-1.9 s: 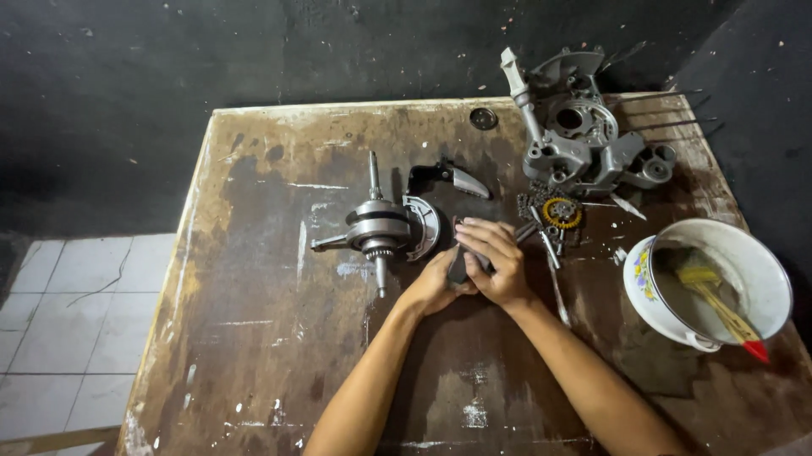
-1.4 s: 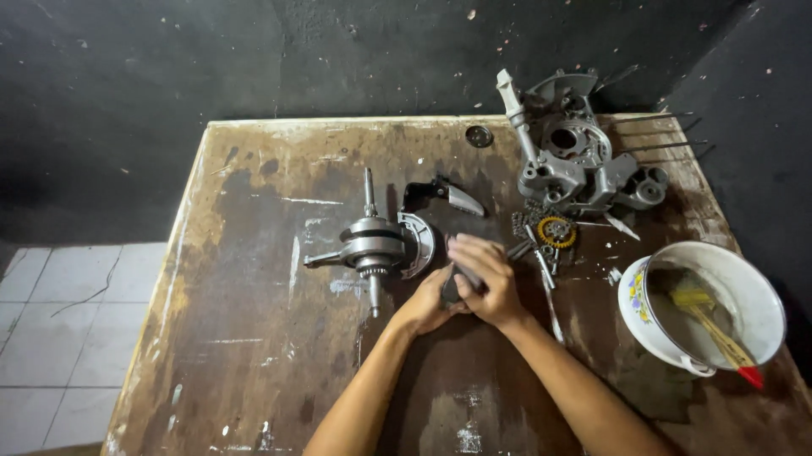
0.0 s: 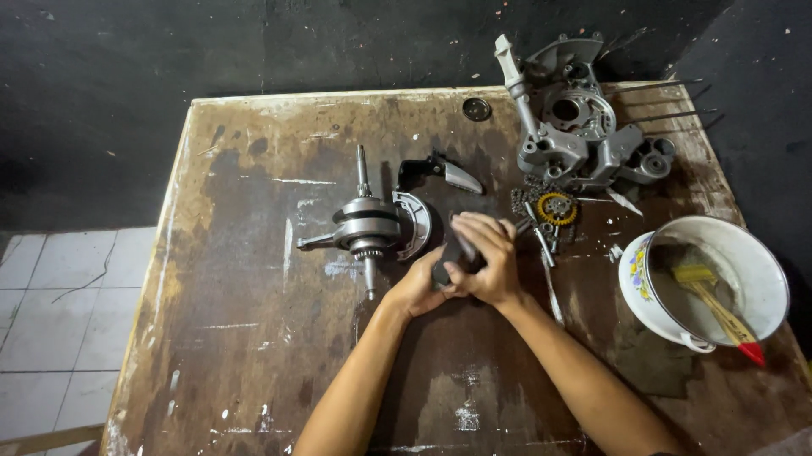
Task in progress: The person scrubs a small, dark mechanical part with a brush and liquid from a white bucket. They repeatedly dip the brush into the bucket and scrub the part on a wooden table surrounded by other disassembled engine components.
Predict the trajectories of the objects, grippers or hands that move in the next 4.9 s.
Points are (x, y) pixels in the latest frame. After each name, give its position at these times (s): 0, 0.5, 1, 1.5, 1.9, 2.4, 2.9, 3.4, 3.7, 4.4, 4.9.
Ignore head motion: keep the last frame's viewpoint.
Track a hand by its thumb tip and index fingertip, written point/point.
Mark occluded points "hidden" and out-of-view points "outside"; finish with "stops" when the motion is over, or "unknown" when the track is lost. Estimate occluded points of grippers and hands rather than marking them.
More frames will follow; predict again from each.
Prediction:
dark curved brake shoe: (448, 260) (445, 265) (444, 252) (443, 250) (441, 249) (443, 255) (429, 274) (446, 256) (448, 257) (443, 258) (441, 258)
small gray piece of sandpaper: (466, 247) (576, 254) (688, 262) (696, 243) (704, 227) (457, 251) (459, 247) (461, 244) (460, 244) (451, 242) (457, 251)
paintbrush with red-tipped wooden handle: (716, 305) (716, 305) (716, 305) (716, 305) (743, 313) (763, 322) stops
left hand: (448, 246)/(465, 253) (446, 243)/(463, 250) (446, 241)/(443, 265) (444, 242)/(439, 269) (443, 239)/(442, 264) (441, 239)/(460, 244) (432, 240)/(456, 247) (442, 242)/(460, 251) (446, 242)/(462, 250) (442, 245)/(468, 248) (438, 246)/(459, 248)
right hand: (445, 267)/(457, 223) (458, 269)/(450, 252) (676, 264)/(692, 257) (685, 281)/(665, 283) (684, 241)/(687, 229) (449, 261)/(457, 245) (425, 308)/(429, 270) (455, 263)/(458, 233) (452, 258)/(456, 243) (442, 276)/(449, 233) (442, 270)/(458, 229)

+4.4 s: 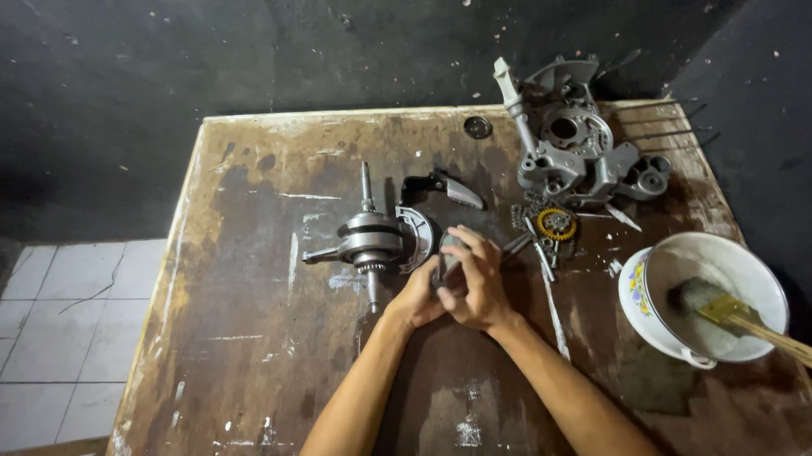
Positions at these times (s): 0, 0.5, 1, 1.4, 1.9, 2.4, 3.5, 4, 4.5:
left hand: (442, 255)/(468, 257) (438, 255)/(459, 257) (436, 257)/(455, 258) (437, 260)/(457, 264) (440, 262)/(456, 269) (441, 257)/(463, 260) (438, 259)/(458, 265) (433, 253)/(451, 259) (432, 250)/(459, 249)
right hand: (441, 283)/(448, 242) (442, 278)/(457, 238) (439, 277)/(455, 235) (434, 284)/(451, 238) (432, 292)/(448, 236) (429, 286)/(451, 234) stops

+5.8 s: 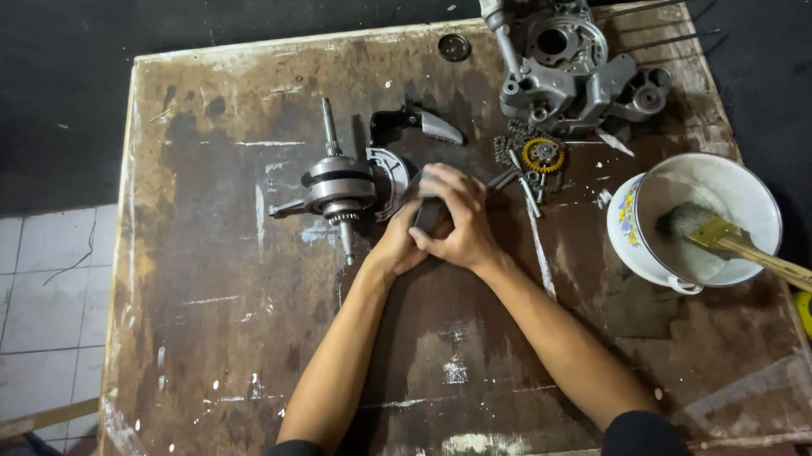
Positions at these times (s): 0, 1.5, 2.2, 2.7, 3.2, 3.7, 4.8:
right hand: (411, 234)/(426, 178) (411, 241)/(423, 193) (407, 242)/(433, 181) (407, 238)/(431, 178) (408, 244)/(427, 183) (408, 243)/(435, 187) (411, 236)/(422, 200)

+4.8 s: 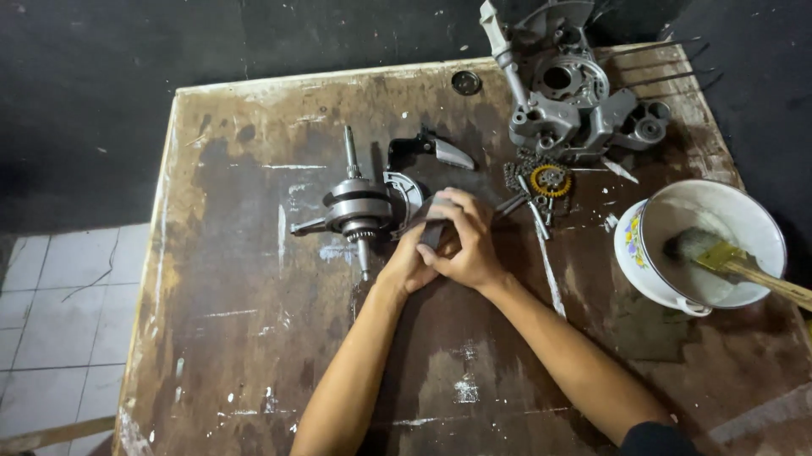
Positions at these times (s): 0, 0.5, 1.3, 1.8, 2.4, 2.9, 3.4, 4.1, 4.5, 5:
right hand: (420, 247)/(431, 212) (424, 250)/(436, 199) (419, 250)/(430, 215) (423, 249)/(435, 209) (423, 261)/(435, 218) (422, 256)/(433, 208) (422, 260)/(437, 205) (424, 262)/(445, 206) (424, 259)/(441, 201) (420, 255)/(442, 197)

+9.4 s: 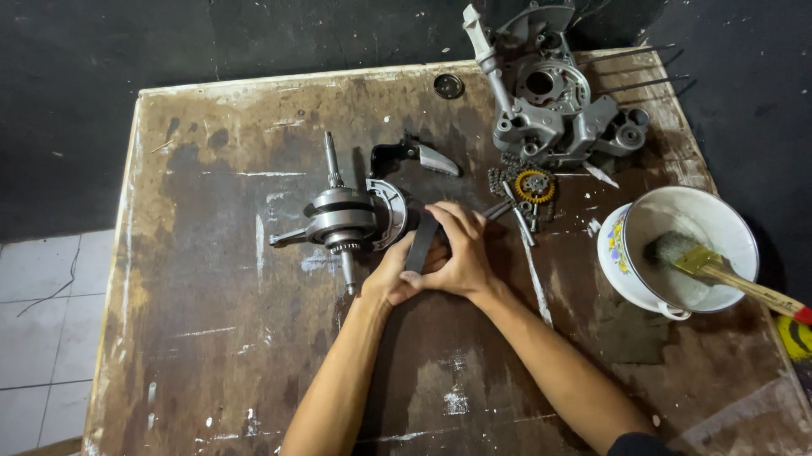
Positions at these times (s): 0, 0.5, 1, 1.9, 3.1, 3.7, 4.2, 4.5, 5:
left hand: (420, 232)/(445, 233) (421, 230)/(443, 231) (420, 228)/(446, 230) (418, 225)/(442, 225) (413, 227)/(430, 231) (415, 230)/(434, 226) (414, 227)/(435, 229) (412, 229)/(431, 226) (412, 229)/(428, 229)
right hand: (403, 275)/(432, 206) (404, 274)/(431, 208) (404, 273)/(430, 206) (403, 271)/(429, 205) (401, 263)/(427, 207) (403, 270)/(416, 223) (401, 266)/(424, 210) (399, 268)/(415, 218) (394, 258)/(414, 216)

